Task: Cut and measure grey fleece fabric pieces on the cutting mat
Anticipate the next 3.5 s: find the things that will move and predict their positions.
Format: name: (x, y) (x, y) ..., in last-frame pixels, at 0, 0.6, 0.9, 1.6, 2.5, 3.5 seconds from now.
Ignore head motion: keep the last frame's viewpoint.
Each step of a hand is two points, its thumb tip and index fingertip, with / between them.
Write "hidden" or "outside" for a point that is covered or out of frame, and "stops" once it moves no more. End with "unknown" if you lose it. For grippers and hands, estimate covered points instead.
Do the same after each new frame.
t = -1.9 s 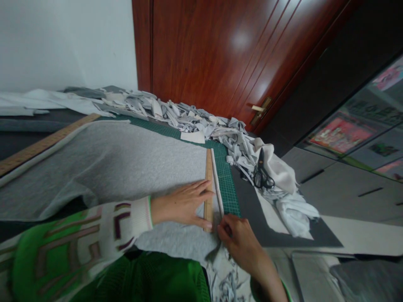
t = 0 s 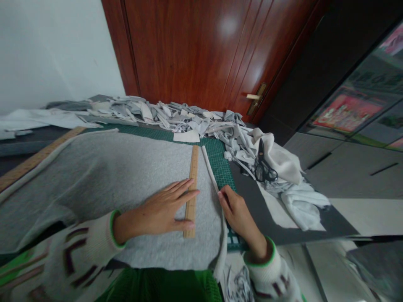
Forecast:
short wooden ruler: (192, 190) (208, 190) (208, 190) (208, 190) (166, 204) (145, 209)
left hand: (192, 227)/(197, 193) (216, 230)/(210, 192) (217, 230)/(213, 194) (215, 232)/(212, 199) (159, 244)/(170, 211) (123, 248)/(142, 244)
right hand: (221, 194)/(221, 201) (222, 194)/(222, 200) (223, 207)/(223, 214) (227, 213)/(227, 222) (222, 211)/(223, 220) (224, 174)/(227, 180)

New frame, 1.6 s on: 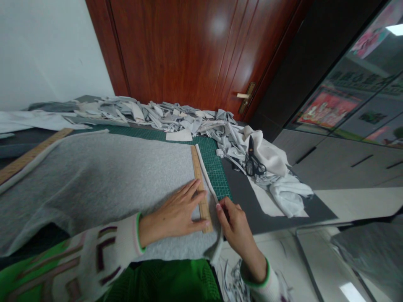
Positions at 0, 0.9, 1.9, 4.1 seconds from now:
short wooden ruler: (201, 186) (160, 201) (139, 206) hidden
tiny pale pink chalk stub: hidden hidden (215, 170) (145, 140)
left hand: (208, 224)/(205, 195) (154, 239)/(164, 208) (118, 244)/(137, 240) unknown
right hand: (219, 206)/(218, 214) (214, 205)/(215, 213) (216, 171)/(219, 176) (144, 141)/(148, 140)

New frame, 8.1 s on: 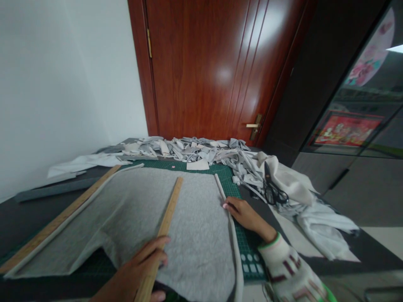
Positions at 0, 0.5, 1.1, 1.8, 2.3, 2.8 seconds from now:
short wooden ruler: (165, 226) (165, 221) (180, 226) (214, 222) (219, 221) (239, 199)
large grey fleece panel: (145, 218) (145, 218) (145, 218) (161, 224) (163, 222) (182, 209)
pink tailor's chalk: (225, 206) (228, 202) (210, 210) (222, 212) (225, 209) hidden
left hand: (156, 292)/(163, 270) (153, 253)/(168, 245) (106, 221)/(129, 209) (70, 236)/(57, 236) (63, 234)/(58, 239) unknown
right hand: (225, 205)/(227, 211) (228, 202)/(228, 207) (211, 212)/(211, 218) (221, 213)/(222, 218) (225, 210)/(225, 214) (245, 192)/(245, 194)

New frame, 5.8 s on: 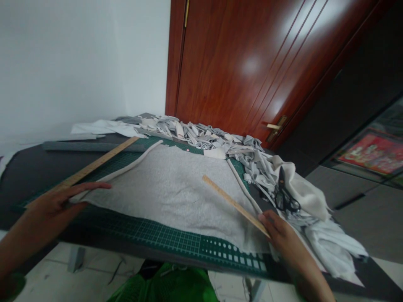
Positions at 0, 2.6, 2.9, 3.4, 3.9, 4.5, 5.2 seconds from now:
short wooden ruler: (246, 214) (246, 178) (243, 181) (246, 179) (202, 185) (208, 182) (210, 176)
large grey fleece panel: (183, 191) (192, 211) (191, 206) (187, 204) (184, 209) (184, 203) (181, 198)
left hand: (90, 199)/(105, 188) (155, 154)/(150, 159) (155, 163)/(150, 164) (156, 163)/(154, 163) (155, 161)/(153, 163) (148, 162)/(147, 161) (173, 198)/(182, 183)
right hand: (260, 215)/(262, 226) (256, 177)/(255, 179) (252, 178)/(251, 182) (255, 176)/(256, 178) (212, 172)/(216, 179) (216, 175)/(217, 178) (219, 171)/(219, 173)

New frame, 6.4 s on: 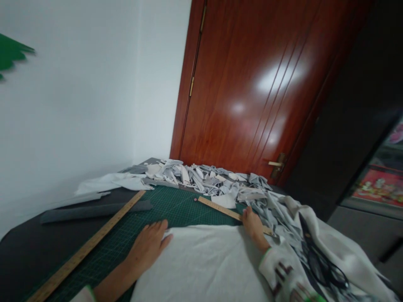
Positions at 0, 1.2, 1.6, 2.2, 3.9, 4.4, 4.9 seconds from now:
short wooden ruler: (233, 215) (263, 232) (278, 216) (284, 215) (303, 206) (304, 203) (314, 208)
large grey fleece panel: (205, 264) hidden (160, 180) stops
small light grey fleece piece: hidden hidden hidden hidden (275, 202) (271, 199) (264, 170)
white rectangular card: (224, 201) (224, 201) (227, 197) (228, 206) (242, 215) stops
pink tailor's chalk: hidden hidden (298, 230) (305, 227) (320, 224) (321, 225) (323, 228)
right hand: (246, 210)/(246, 212) (281, 232)/(277, 234) (300, 228)/(295, 232) (306, 225)/(302, 233) (322, 223)/(313, 230) (324, 223)/(314, 230) (324, 225)/(317, 232)

